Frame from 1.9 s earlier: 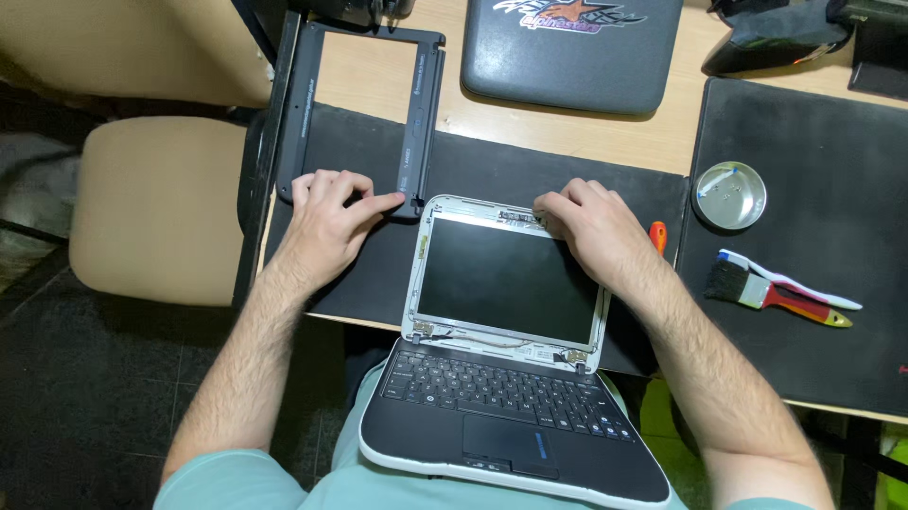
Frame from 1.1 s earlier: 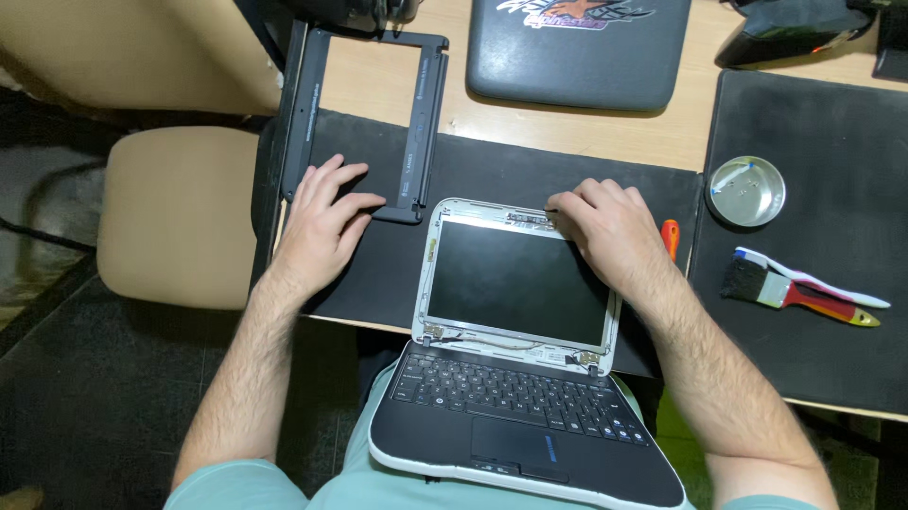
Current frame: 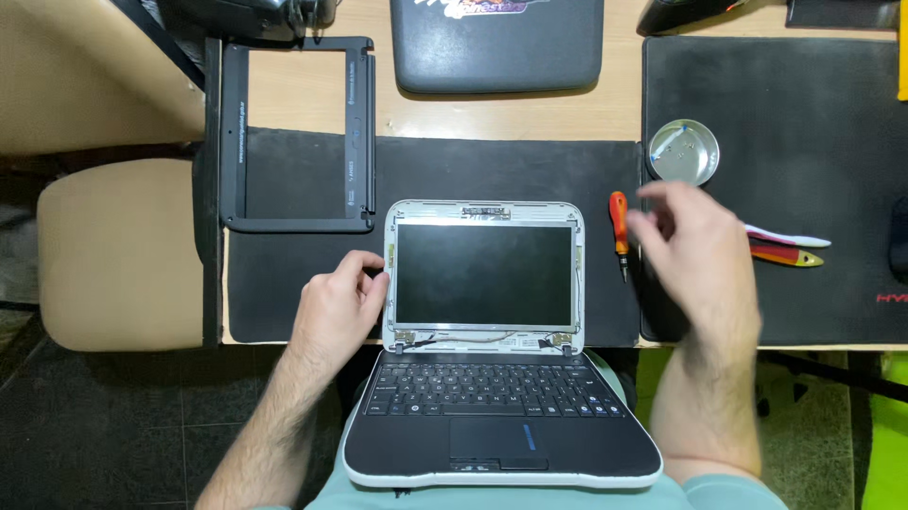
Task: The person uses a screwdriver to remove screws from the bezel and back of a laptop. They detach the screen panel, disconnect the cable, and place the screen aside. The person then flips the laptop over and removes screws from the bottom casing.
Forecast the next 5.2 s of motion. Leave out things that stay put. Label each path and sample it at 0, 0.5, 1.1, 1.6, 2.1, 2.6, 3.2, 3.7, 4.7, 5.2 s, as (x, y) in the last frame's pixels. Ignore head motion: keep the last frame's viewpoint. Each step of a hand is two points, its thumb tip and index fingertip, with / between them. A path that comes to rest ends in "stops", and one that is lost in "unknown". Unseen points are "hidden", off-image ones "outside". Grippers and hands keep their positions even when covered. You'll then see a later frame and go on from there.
orange-handled screwdriver: (620, 231) (650, 201) (631, 209) (621, 209) (610, 210) (613, 211) (623, 216) (615, 213) (622, 215) (618, 208)
left hand: (382, 279)/(380, 271) (516, 268)/(526, 242) (564, 298)/(570, 245) (562, 300)/(572, 249) (559, 298)/(570, 250) stops
right hand: (635, 218)/(639, 196) (622, 215)/(646, 197) (607, 215)/(634, 198) (600, 216)/(630, 197) (590, 214)/(628, 189) (596, 208)/(624, 189) (636, 206)/(649, 190) (647, 196)/(618, 195) (648, 198)/(631, 182) (650, 187)/(618, 166)

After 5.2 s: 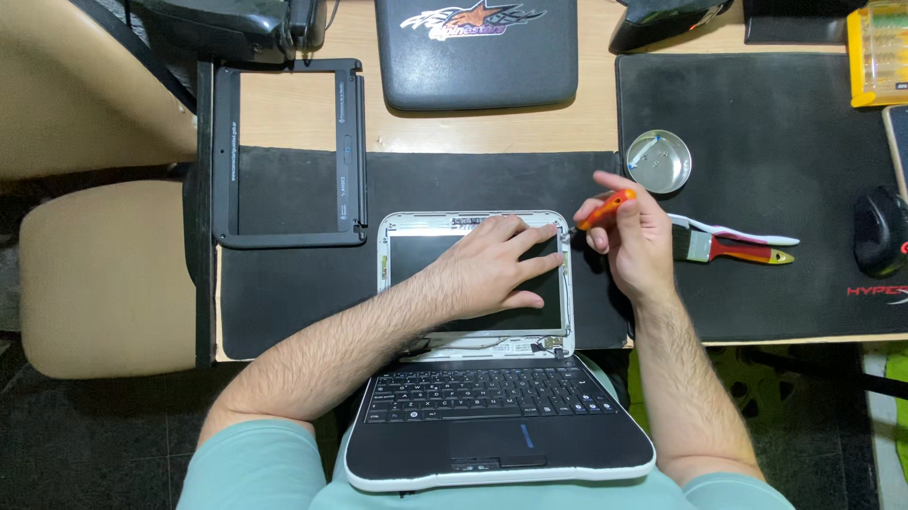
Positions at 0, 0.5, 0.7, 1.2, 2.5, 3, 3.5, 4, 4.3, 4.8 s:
orange-handled screwdriver: (602, 213) (605, 210) (643, 200) (713, 150) (434, 301) (391, 309) (387, 314) (369, 343) (360, 378) (370, 333)
left hand: (545, 303)/(557, 258) (546, 302)/(556, 258) (545, 302)/(557, 258) (545, 304)/(556, 257) (421, 229)/(427, 230) (407, 226)/(423, 237) (411, 228)/(423, 238) stops
right hand: (630, 194)/(599, 176) (641, 190)/(603, 172) (701, 187)/(651, 172) (682, 141)/(686, 142) (418, 326)/(414, 305) (382, 327)/(378, 321) (375, 333)/(377, 327) (363, 363)/(361, 348) (351, 388)/(348, 389) (358, 330)/(345, 339)

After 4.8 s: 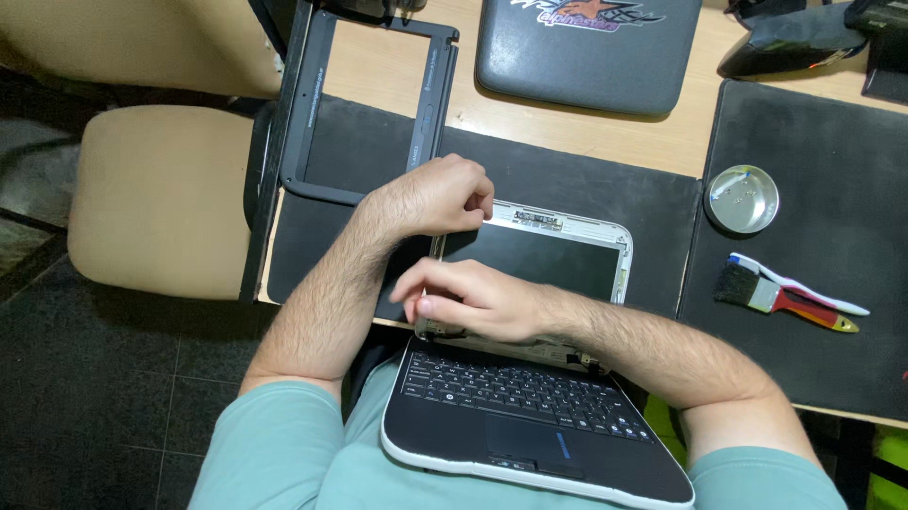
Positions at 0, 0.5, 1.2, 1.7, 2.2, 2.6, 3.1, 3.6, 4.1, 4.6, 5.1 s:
orange-handled screwdriver: (424, 306) (434, 313) (430, 310) (421, 299) (428, 293) (428, 281) (426, 281) (433, 272) (434, 271) (444, 262) (614, 190)
right hand: (415, 301)/(398, 306) (417, 331)/(413, 312) (420, 325)/(410, 303) (424, 290)/(396, 297) (419, 312)/(409, 283) (421, 296)/(412, 277) (419, 294)/(410, 275) (428, 275)/(424, 263) (430, 274)/(425, 260) (444, 254)/(439, 238) (582, 212)/(603, 170)

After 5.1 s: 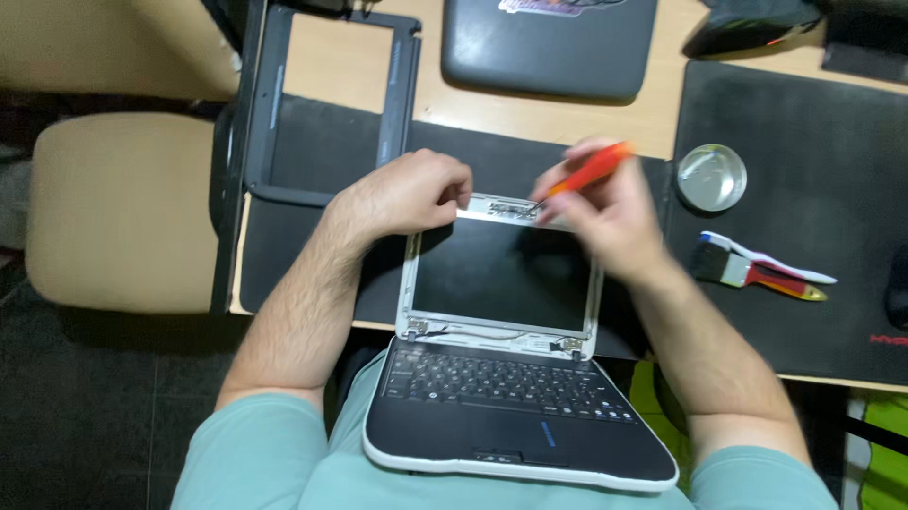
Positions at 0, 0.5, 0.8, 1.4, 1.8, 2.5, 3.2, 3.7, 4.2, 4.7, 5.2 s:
orange-handled screwdriver: (585, 174) (801, 129) (811, 128) (803, 134) (635, 146) (428, 175) (432, 175) (433, 175) (424, 187) (416, 196) (434, 189)
left hand: (455, 207)/(460, 206) (475, 179)/(471, 185) (427, 153)/(413, 161) (427, 156)/(414, 163) (419, 182)/(419, 180) (412, 204)/(412, 189) (416, 199)/(412, 188) (414, 198)/(413, 189) (416, 199)/(412, 192) (410, 202)/(392, 192) (422, 203)/(404, 193)
right hand: (554, 198)/(572, 155) (767, 128)/(791, 130) (780, 124)/(814, 109) (782, 122)/(783, 132) (589, 158)/(617, 133) (415, 195)/(424, 173) (415, 195)/(426, 175) (418, 194)/(422, 172) (410, 202)/(419, 188) (419, 191)/(394, 187) (423, 186)/(414, 171)

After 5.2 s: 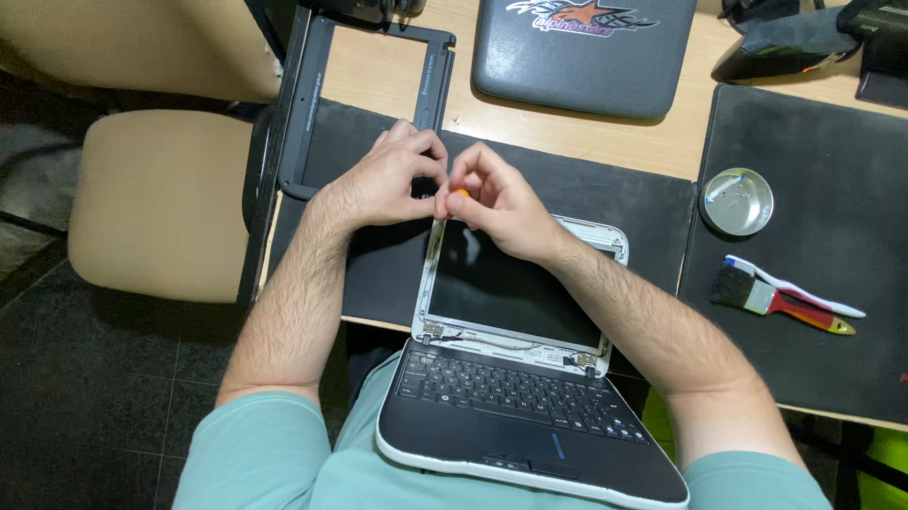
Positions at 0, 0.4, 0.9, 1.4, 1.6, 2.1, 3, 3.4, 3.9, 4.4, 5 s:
orange-handled screwdriver: (458, 198) (453, 199) (449, 197) (452, 196) (449, 200) (453, 195) (454, 188) (466, 180) (780, 174) (838, 178) (692, 305)
left hand: (446, 211)/(429, 200) (444, 207)/(427, 200) (443, 185)/(432, 186) (442, 182)/(431, 178) (445, 182)/(437, 179) (442, 183)/(432, 181) (447, 194)/(426, 192) (451, 197)/(434, 192) (455, 197)/(439, 196) (454, 194)/(441, 195) (454, 198)/(463, 202)
right hand: (448, 195)/(440, 180) (441, 198)/(439, 184) (452, 182)/(435, 187) (461, 175)/(436, 173) (455, 180)/(441, 187) (461, 177)/(436, 173) (451, 181)/(435, 172) (475, 164)/(452, 157) (807, 166)/(802, 158) (782, 175)/(812, 178) (642, 310)/(670, 294)

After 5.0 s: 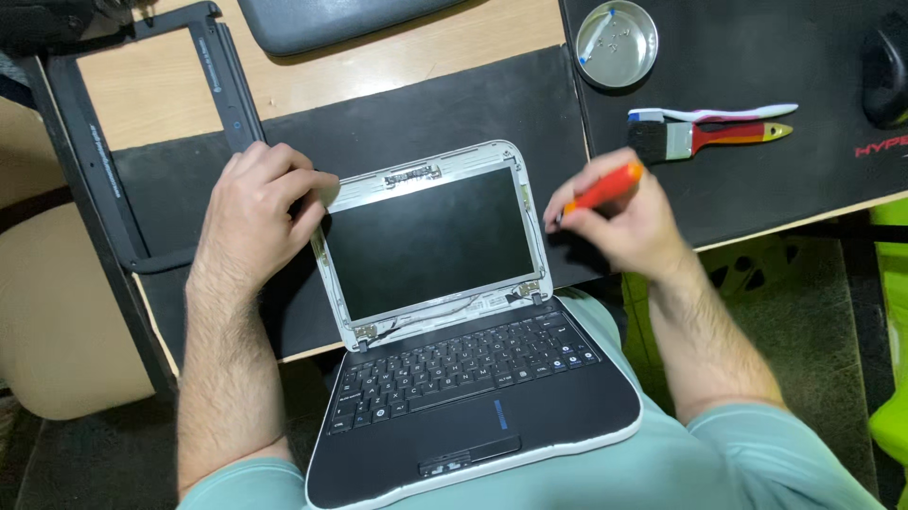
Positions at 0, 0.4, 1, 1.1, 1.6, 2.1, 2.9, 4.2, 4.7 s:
orange-handled screwdriver: (599, 191) (575, 244) (577, 247) (579, 252) (554, 277) (567, 267) (569, 268) (577, 253) (597, 233)
right hand: (552, 219)/(574, 189) (539, 263)/(561, 245) (541, 263)/(563, 250) (541, 266)/(562, 253) (574, 293)/(557, 271) (594, 264)/(565, 259) (596, 263)/(562, 248) (574, 270)/(565, 222) (621, 222)/(607, 207)

